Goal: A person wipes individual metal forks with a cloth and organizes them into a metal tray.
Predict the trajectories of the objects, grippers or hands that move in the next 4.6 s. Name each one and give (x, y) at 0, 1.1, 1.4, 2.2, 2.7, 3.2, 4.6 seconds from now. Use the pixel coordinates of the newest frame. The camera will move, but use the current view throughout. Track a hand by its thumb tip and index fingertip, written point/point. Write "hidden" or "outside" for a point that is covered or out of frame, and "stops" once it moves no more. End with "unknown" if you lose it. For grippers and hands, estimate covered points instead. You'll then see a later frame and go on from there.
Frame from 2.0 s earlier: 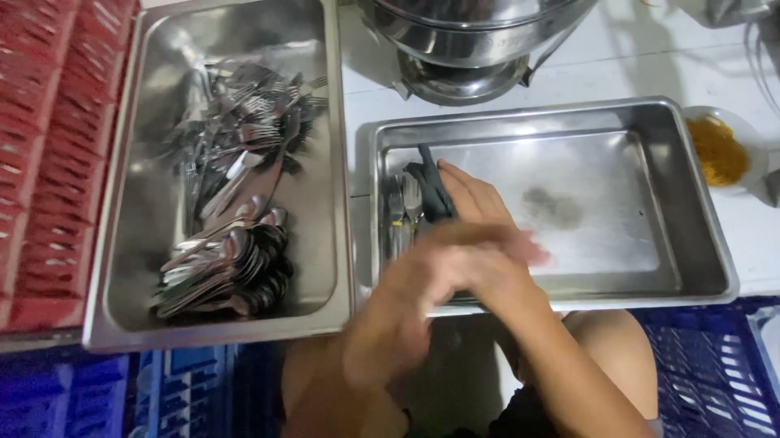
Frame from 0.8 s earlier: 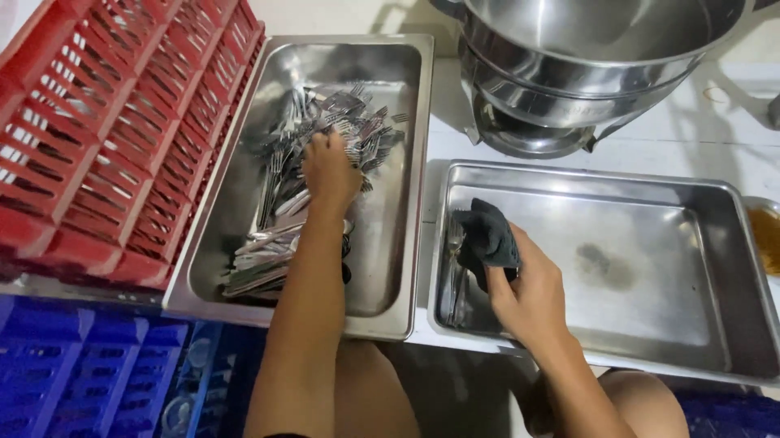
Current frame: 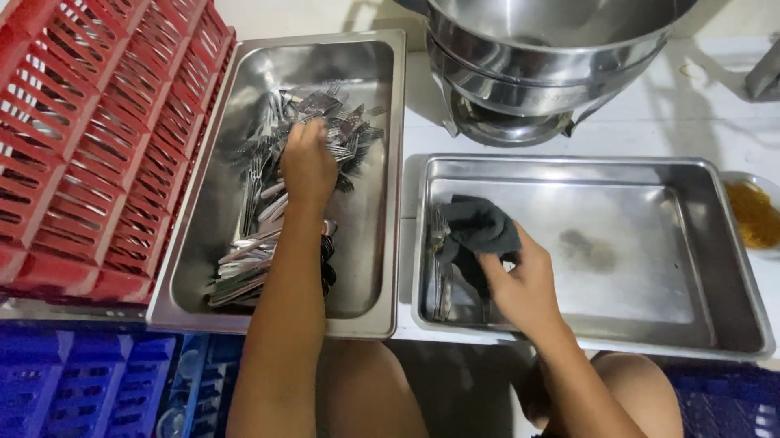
dark grey cloth: (478, 234) (557, 225) (593, 216) (571, 221) (576, 223) (573, 220) (594, 239)
metal fork: hidden (529, 251) (561, 259) hidden hidden hidden (552, 264)
left hand: (320, 130)/(325, 125) (529, 249)/(534, 227) (558, 268)/(561, 283) (532, 260)/(535, 277) (530, 270)/(556, 283) (537, 258)/(556, 279) (533, 260)/(551, 273)
right hand: (486, 240)/(483, 217) (549, 228)/(554, 217) (595, 209)/(590, 222) (559, 222)/(568, 217) (571, 221)/(580, 209) (571, 220)/(580, 208) (641, 193)/(596, 200)

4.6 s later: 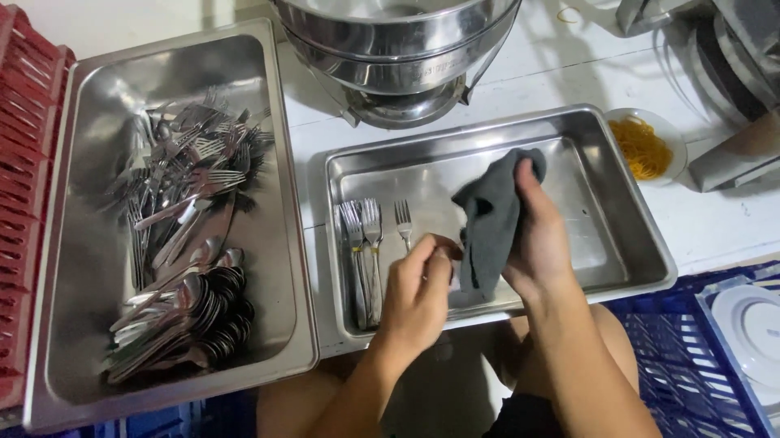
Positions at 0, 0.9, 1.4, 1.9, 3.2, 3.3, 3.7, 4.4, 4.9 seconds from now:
dark grey cloth: (495, 217) (508, 185) (502, 185) (458, 208) (453, 211) (449, 210) (467, 208) (469, 207) (472, 204)
metal fork: (458, 253) (458, 247) (433, 188) (455, 189) (406, 227) hidden hidden hidden hidden
left hand: (439, 254)/(460, 263) (457, 255)/(464, 257) (426, 246)/(443, 239) (431, 247)/(439, 249) (401, 232)/(426, 231) (427, 247)/(446, 264) (435, 254)/(458, 265) stops
right hand: (527, 161)/(489, 176) (514, 178)/(515, 162) (535, 166)/(516, 159) (445, 219)/(435, 223) (452, 229)/(439, 224) (448, 226)/(445, 220) (465, 210)/(462, 209) (463, 203)/(461, 200) (474, 207)/(466, 197)

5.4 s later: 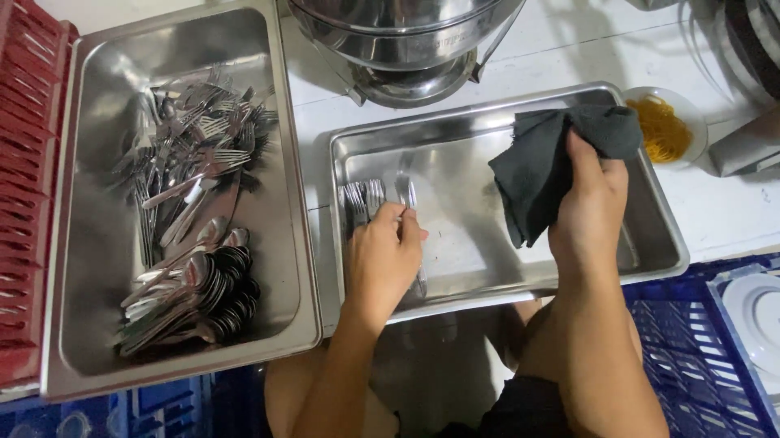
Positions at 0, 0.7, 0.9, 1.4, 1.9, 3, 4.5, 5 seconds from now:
dark grey cloth: (551, 161) (538, 163) (511, 169) (470, 185) (453, 212) (430, 207) (402, 219) (409, 213)
metal fork: (411, 219) (415, 234) (413, 233) (409, 234) (404, 274) stops
left hand: (408, 216)/(412, 220) (420, 239)/(413, 247) (415, 237)/(407, 245) (409, 232)/(406, 233) (409, 210)/(404, 199) (370, 203)/(343, 171) (241, 150)/(243, 150) (260, 107)/(280, 105)
right hand: (574, 131)/(569, 121) (547, 142)/(550, 124) (529, 160)/(520, 135) (503, 167)/(479, 155) (476, 177)/(468, 186) (440, 190)/(426, 200) (419, 199)/(399, 207) (422, 195)/(402, 203)

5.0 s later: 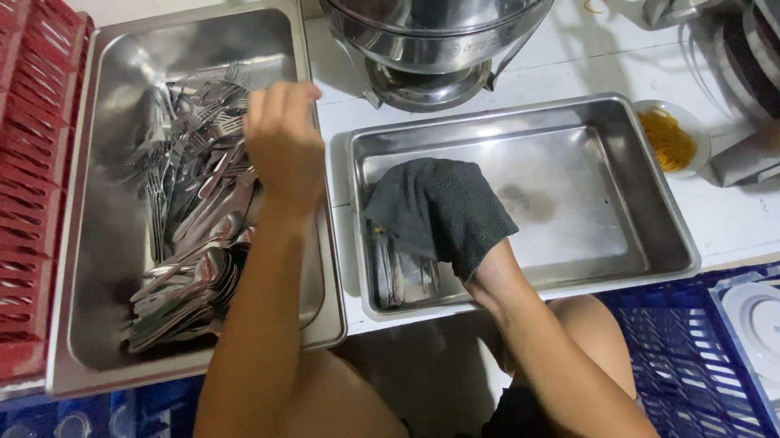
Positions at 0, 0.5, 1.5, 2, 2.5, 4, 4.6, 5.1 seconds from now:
dark grey cloth: (441, 209) (475, 211) (457, 260) (479, 284) (490, 182) (535, 156) (526, 189) (517, 193)
metal fork: hidden hidden (446, 169) (426, 178) (487, 176) (495, 197) hidden hidden
left hand: (300, 98)/(317, 98) (439, 121)/(457, 112) (429, 163)/(451, 158) (413, 176)/(434, 181) (472, 222)/(482, 214) (473, 212)/(484, 211) (492, 226)/(505, 220) (480, 231)/(499, 228)
right hand: (456, 191)/(432, 199) (457, 185)/(431, 193) (460, 223)/(444, 239) (475, 249)/(459, 253) (493, 192)/(493, 159) (572, 150)/(561, 137) (519, 182)/(509, 174) (506, 197)/(503, 184)

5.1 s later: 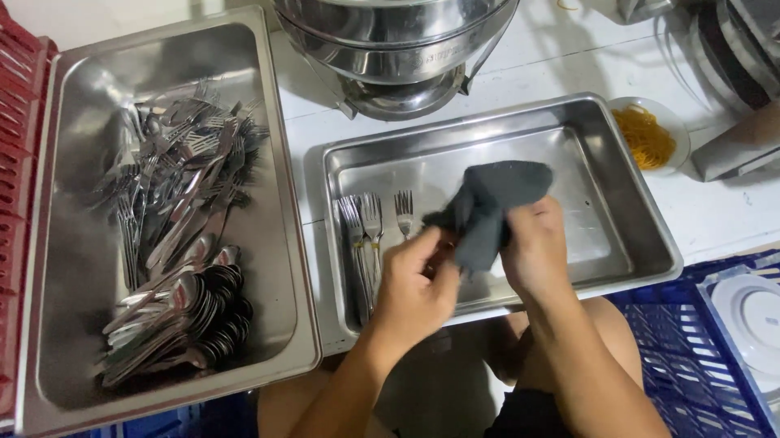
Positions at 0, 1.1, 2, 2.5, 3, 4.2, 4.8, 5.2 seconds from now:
dark grey cloth: (490, 207) (482, 193) (487, 203) (494, 193) (512, 175) (488, 196) (502, 192) (472, 208)
left hand: (451, 252)/(470, 248) (450, 247)/(465, 252) (452, 247)/(466, 246) (449, 240)/(464, 240) (435, 237)/(451, 236) (448, 246)/(466, 252) (470, 254)/(483, 268) (448, 234)/(460, 235)
right hand: (479, 212)/(476, 198) (510, 182)/(483, 175) (496, 185)/(481, 165) (514, 175)/(503, 157) (543, 165)/(530, 142) (504, 187)/(498, 165) (516, 179)/(512, 161) (517, 184)/(518, 169)

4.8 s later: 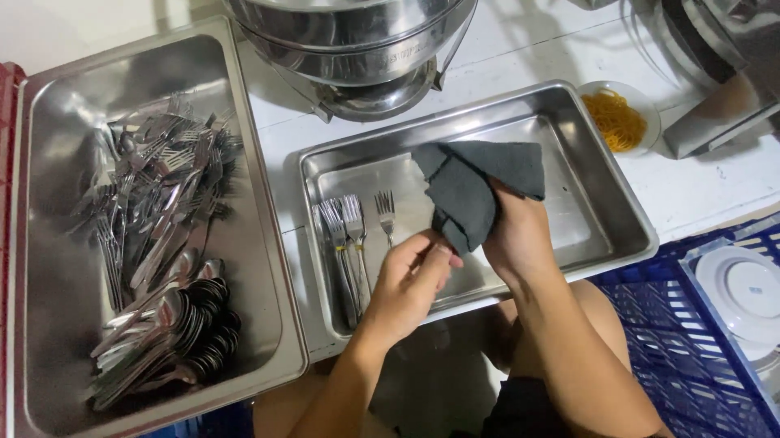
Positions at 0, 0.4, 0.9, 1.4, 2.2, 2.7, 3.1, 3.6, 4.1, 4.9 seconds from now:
dark grey cloth: (475, 185) (447, 203) (454, 187) (476, 176) (479, 196) (493, 182) (490, 177) (434, 204) (442, 244) (441, 263)
metal fork: hidden hidden hidden hidden (458, 187) (461, 237) (462, 221) (430, 175) (421, 228) (383, 208)
left hand: (445, 249)/(459, 262) (422, 231)/(435, 231) (414, 239)/(431, 245) (423, 234)/(437, 250) (436, 235)/(454, 234) (457, 248)/(476, 266) (444, 240)/(461, 267) (426, 231)/(437, 234) (404, 224)/(420, 193) (391, 212)/(388, 210)
right hand: (488, 172)/(484, 153) (487, 177)/(488, 162) (471, 181)/(471, 180) (498, 179)/(493, 169) (496, 171)/(493, 155) (499, 163)/(494, 149) (503, 164)/(497, 145) (441, 205)/(435, 208) (433, 234)/(422, 249) (442, 254)/(431, 263)

